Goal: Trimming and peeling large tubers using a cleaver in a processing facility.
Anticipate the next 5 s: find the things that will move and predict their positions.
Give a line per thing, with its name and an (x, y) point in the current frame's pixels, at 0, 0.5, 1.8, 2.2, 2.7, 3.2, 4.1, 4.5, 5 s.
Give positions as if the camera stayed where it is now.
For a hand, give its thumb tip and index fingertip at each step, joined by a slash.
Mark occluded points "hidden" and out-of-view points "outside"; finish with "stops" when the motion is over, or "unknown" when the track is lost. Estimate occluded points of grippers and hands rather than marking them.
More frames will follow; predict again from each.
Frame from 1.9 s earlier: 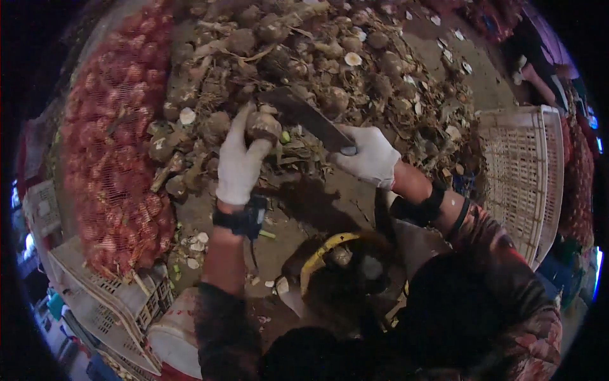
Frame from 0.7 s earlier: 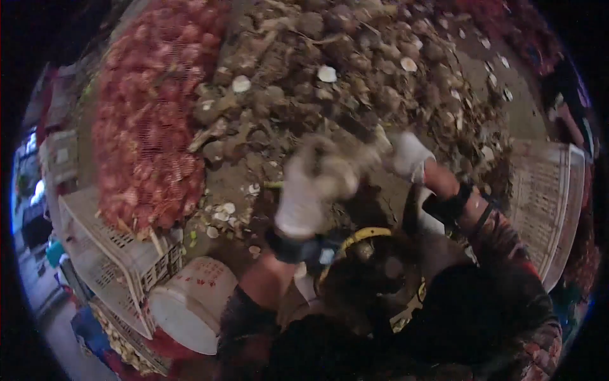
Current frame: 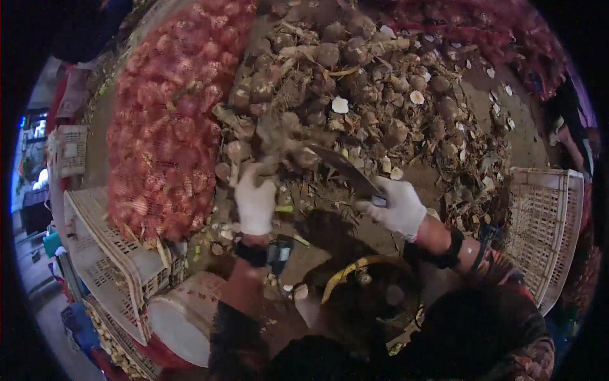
cleaver: (343, 170) (375, 153) (337, 156) (360, 191) (350, 165) (346, 141) (384, 167) (342, 156) (356, 166)
brown taro tuber: (238, 150) (230, 150) (335, 202) (346, 240) hidden hidden hidden hidden hidden
brown taro tuber: hidden hidden (233, 183) (233, 183) (232, 177) (330, 203) (333, 222) (308, 207) (327, 244)
left hand: (273, 177)/(269, 161) (244, 152)/(230, 139) (344, 217)/(324, 181) (346, 242)/(348, 221) (247, 191)/(238, 173) (337, 217)/(321, 186) (349, 232)/(333, 195) (324, 222)/(308, 194) (276, 180)/(259, 159)
right hand: (361, 203)/(370, 189) (376, 192)/(378, 180) (364, 204)/(364, 191) (388, 204)/(386, 190) (367, 210)/(369, 197) (341, 199)/(348, 181) (381, 193)/(383, 184) (367, 198)/(366, 181) (378, 203)/(379, 191)

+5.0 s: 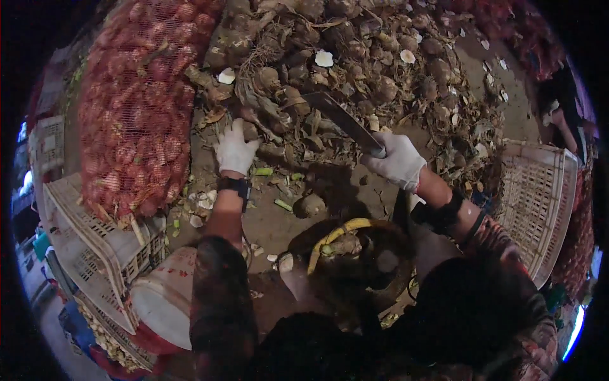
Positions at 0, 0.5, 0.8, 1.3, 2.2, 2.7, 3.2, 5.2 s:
cleaver: (343, 121) (288, 183) (306, 171) (320, 99) (346, 121) (280, 179) (355, 106) (296, 189)
brown taro tuber: (245, 131) (313, 152) (308, 156) (283, 154) hidden hidden hidden hidden
brown taro tuber: hidden (255, 116) (255, 116) (255, 116) (244, 118) (296, 152) (313, 170) hidden
left hand: (256, 141)/(238, 119) (324, 170)/(310, 140) (321, 182)/(305, 151) (301, 164)/(283, 135) (247, 122)/(233, 115) (274, 153)/(287, 134) (336, 178)/(318, 145) (326, 184)/(310, 153)
right hand: (367, 161)/(369, 149) (349, 179)/(349, 165) (354, 164)/(347, 149) (355, 146)/(357, 129) (367, 161)/(370, 150) (344, 178)/(346, 164) (376, 140)/(378, 128) (352, 178)/(352, 161)

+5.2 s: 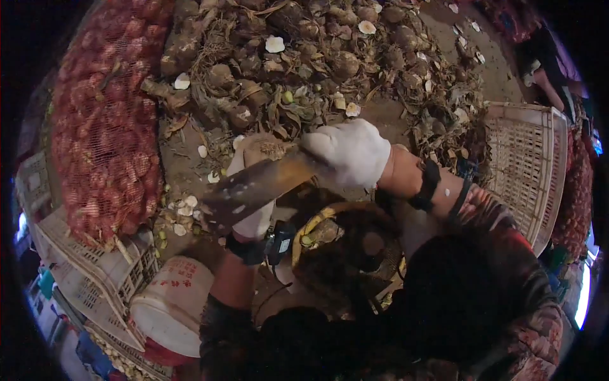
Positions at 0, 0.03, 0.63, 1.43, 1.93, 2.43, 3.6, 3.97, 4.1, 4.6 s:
cleaver: (257, 187) (256, 187) (283, 96) (303, 79) (315, 65) (261, 172) (332, 111) (313, 104) (324, 93) (325, 92)
brown taro tuber: (240, 116) (240, 116) (240, 116) (241, 115) (279, 126) (275, 139) (335, 221) hidden hidden hidden
brown taro tuber: (220, 76) (220, 76) (220, 76) (220, 76) (220, 76) (220, 76) (220, 76) (215, 82) (233, 110) (247, 106)
left hand: (286, 176)/(265, 147) (284, 177)/(263, 148) (267, 171)/(258, 145) (271, 134)/(258, 114) (295, 143)/(274, 112) (283, 144)/(267, 120) (326, 234)/(335, 203) (225, 99)/(210, 76) (233, 140)/(216, 118) (180, 186)/(170, 165)
right hand: (314, 165)/(311, 147) (314, 161)/(311, 144) (315, 143)/(312, 128) (314, 120)/(314, 107) (326, 122)/(335, 104) (326, 168)/(324, 147) (356, 134)/(356, 126) (347, 136)/(345, 122) (351, 132)/(351, 120) (346, 126)/(345, 114)

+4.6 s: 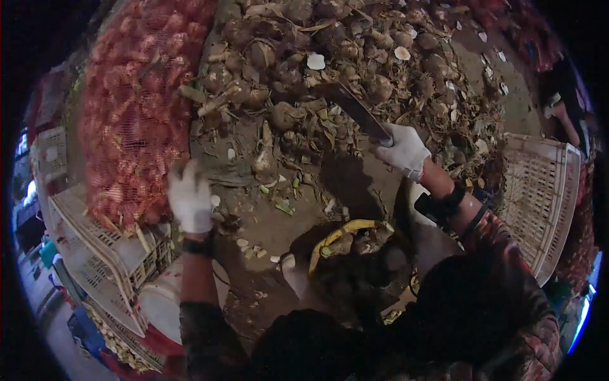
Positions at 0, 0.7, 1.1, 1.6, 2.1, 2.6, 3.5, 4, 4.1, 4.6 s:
cleaver: (360, 112) (339, 80) (286, 183) (398, 116) (349, 135) (348, 122) (291, 189) (373, 102) (330, 107) (357, 143)
brown taro tuber: (284, 116) (312, 149) (305, 153) (319, 183) (304, 174) hidden hidden hidden hidden hidden
brown taro tuber: hidden (290, 117) (290, 117) (290, 117) (290, 117) (291, 118) (310, 156) (337, 204) (322, 168) (342, 210)
left hand: (208, 184)/(200, 163) (329, 168)/(306, 125) (309, 162)/(299, 134) (331, 174)/(316, 148) (310, 187)/(309, 158) (299, 134)/(294, 108) (307, 166)/(298, 140) (339, 201)/(323, 157) (339, 187)/(317, 141) (339, 235)/(348, 207)
right hand: (376, 148)/(376, 136) (338, 143)/(341, 136) (351, 181)/(353, 165) (388, 138)/(388, 125) (370, 159)/(369, 145) (360, 159)/(369, 149) (356, 187)/(353, 168) (382, 143)/(383, 131) (366, 155)/(365, 138) (379, 169)/(376, 159)

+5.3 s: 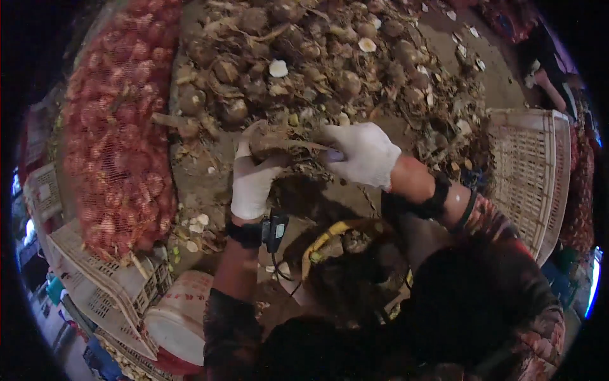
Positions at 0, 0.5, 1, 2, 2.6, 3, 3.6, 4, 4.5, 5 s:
cleaver: (295, 146) (280, 172) (303, 88) (321, 106) (270, 190) (284, 182) (284, 108) (332, 118) (309, 125) (259, 188)
brown taro tuber: (269, 143) (272, 160) (252, 161) hidden hidden hidden hidden hidden hidden hidden
brown taro tuber: (191, 100) (191, 100) (191, 100) (261, 157) (280, 161) (276, 166) (275, 187) hidden hidden hidden
brown taro tuber: (187, 127) (187, 127) (187, 127) (187, 127) (187, 127) (187, 127) (187, 127) (187, 127) (215, 137) (268, 157)
left hand: (281, 155)/(264, 125) (294, 181)/(275, 157) (273, 175)/(249, 146) (265, 159)/(250, 141) (276, 193)/(264, 167) (269, 189)/(264, 169) (279, 188)/(275, 165) (236, 159)/(239, 156) (221, 137)/(209, 133) (275, 184)/(265, 148)
right hand: (333, 160)/(330, 143) (335, 154)/(333, 136) (329, 147)/(329, 131) (332, 151)/(337, 137) (328, 184)/(325, 165) (332, 169)/(324, 149) (322, 157)/(317, 139) (351, 154)/(352, 146) (338, 160)/(335, 145) (326, 178)/(322, 159)

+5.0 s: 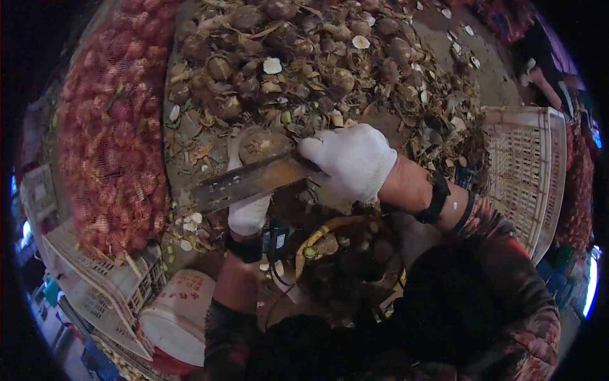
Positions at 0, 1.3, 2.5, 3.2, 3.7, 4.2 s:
cleaver: (252, 182) (330, 118) (360, 97) (356, 94) (274, 164) (321, 92)
brown taro tuber: (262, 149) (355, 253) hidden hidden hidden hidden
brown taro tuber: hidden hidden (312, 115) (309, 116) (297, 137) (292, 143)
left hand: (269, 177)/(259, 142) (318, 199)/(320, 171) (293, 188)/(290, 176) (312, 131)/(301, 107) (309, 158)/(298, 128) (313, 162)/(292, 120)
right hand: (321, 171)/(316, 152) (358, 154)/(362, 145) (371, 134)/(372, 126) (368, 134)/(370, 126) (341, 165)/(342, 147) (350, 134)/(346, 116)

